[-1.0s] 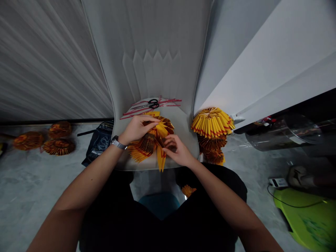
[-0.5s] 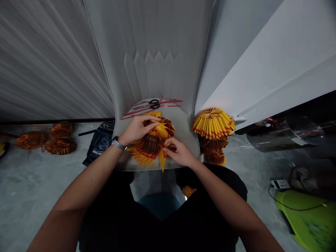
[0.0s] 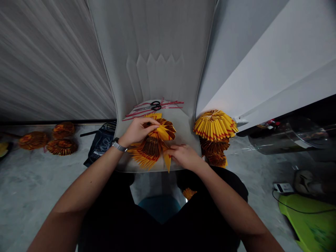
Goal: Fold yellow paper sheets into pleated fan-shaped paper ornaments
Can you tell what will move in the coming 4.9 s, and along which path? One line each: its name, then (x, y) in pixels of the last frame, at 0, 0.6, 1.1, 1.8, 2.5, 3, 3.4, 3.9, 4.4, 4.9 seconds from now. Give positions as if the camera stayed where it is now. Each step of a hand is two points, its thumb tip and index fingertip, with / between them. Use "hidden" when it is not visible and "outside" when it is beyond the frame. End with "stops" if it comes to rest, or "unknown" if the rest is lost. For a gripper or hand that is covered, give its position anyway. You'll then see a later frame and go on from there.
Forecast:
left hand: (160, 126)/(160, 125) (160, 126)/(161, 125) (159, 126)/(160, 125) (159, 127)/(160, 127) (159, 128)/(160, 128) (161, 129)/(163, 128) (160, 129)/(163, 128) (160, 129)/(161, 128) (162, 133)/(162, 125) (160, 130)/(163, 128)
right hand: (172, 155)/(164, 154) (167, 147)/(167, 147) (174, 148)/(162, 145) (165, 155)/(159, 151) (168, 146)/(166, 146) (167, 139)/(164, 138) (166, 133)/(165, 134) (167, 134)/(166, 135) (166, 133)/(166, 135) (164, 136)/(164, 134)

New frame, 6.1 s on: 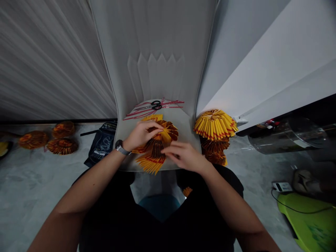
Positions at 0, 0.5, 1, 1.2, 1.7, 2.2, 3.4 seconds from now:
right hand: (167, 152)/(161, 152) (167, 157)/(168, 156) (169, 158)/(163, 157) (166, 157)/(166, 156) (166, 158)/(166, 158) (173, 147)/(172, 146) (166, 138)/(167, 137)

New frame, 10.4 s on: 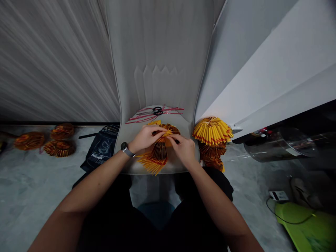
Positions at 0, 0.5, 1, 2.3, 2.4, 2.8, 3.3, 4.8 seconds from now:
right hand: (169, 137)/(168, 136) (169, 135)/(174, 127) (162, 159)/(161, 156) (164, 160)/(166, 160) (164, 163)/(165, 162) (167, 160)/(167, 160) (171, 146)/(171, 145) (171, 138)/(170, 137)

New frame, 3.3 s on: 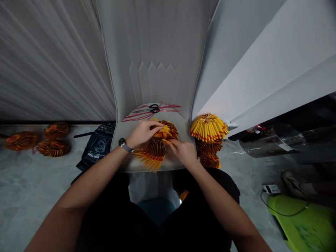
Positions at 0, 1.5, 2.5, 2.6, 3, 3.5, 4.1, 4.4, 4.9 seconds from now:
right hand: (168, 142)/(168, 142) (168, 135)/(167, 134) (170, 145)/(169, 141) (170, 145)/(169, 142) (166, 151)/(165, 150) (169, 158)/(165, 158) (164, 142)/(165, 142) (165, 136)/(166, 137) (166, 134)/(166, 133)

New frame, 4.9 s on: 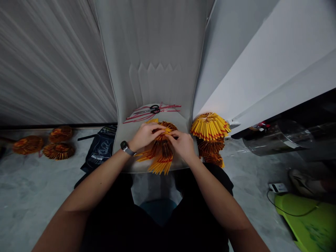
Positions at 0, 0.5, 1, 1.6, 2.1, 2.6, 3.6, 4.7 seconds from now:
right hand: (167, 134)/(167, 134) (167, 133)/(165, 132) (167, 132)/(165, 129) (165, 148)/(166, 144) (173, 147)/(169, 145) (172, 154)/(172, 155) (164, 150)/(163, 145) (167, 134)/(165, 132)

